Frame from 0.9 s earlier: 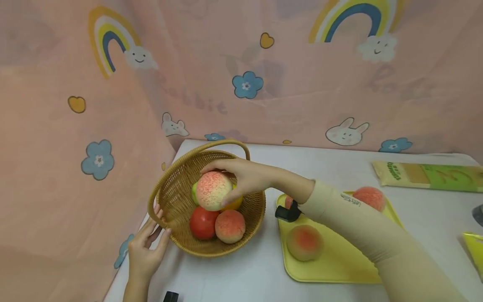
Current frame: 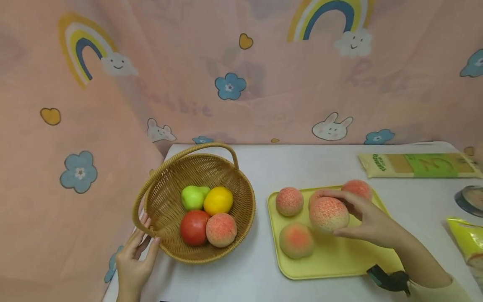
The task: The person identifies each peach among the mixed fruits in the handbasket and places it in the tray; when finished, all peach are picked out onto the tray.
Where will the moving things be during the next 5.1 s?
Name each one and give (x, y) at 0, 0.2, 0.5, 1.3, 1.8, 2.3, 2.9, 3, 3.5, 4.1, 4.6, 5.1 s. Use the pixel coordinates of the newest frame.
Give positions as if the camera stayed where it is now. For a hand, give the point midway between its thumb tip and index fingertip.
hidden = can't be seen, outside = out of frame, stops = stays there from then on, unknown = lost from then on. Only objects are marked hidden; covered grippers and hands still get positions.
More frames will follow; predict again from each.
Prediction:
pale pink speckled peach: (329, 215) (338, 226) (338, 233) (336, 241) (336, 247) stops
right hand: (332, 211) (342, 219) (341, 227) (340, 236) (341, 232) (310, 224) (246, 214) (239, 215) (226, 220) (229, 226) (227, 228) (225, 222)

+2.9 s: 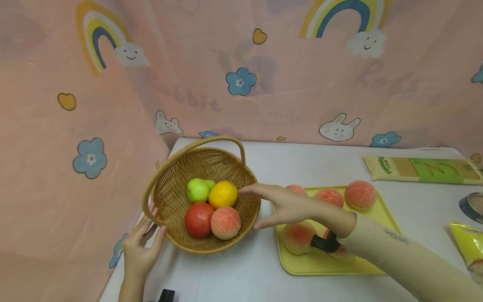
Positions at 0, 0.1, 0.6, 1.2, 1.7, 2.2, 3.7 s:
rosy pink peach: (226, 223) (226, 223) (226, 223) (227, 224) (227, 221) (224, 216) (378, 222)
right hand: (252, 209) (244, 209) (230, 214) (233, 220) (232, 222) (230, 216) (382, 216)

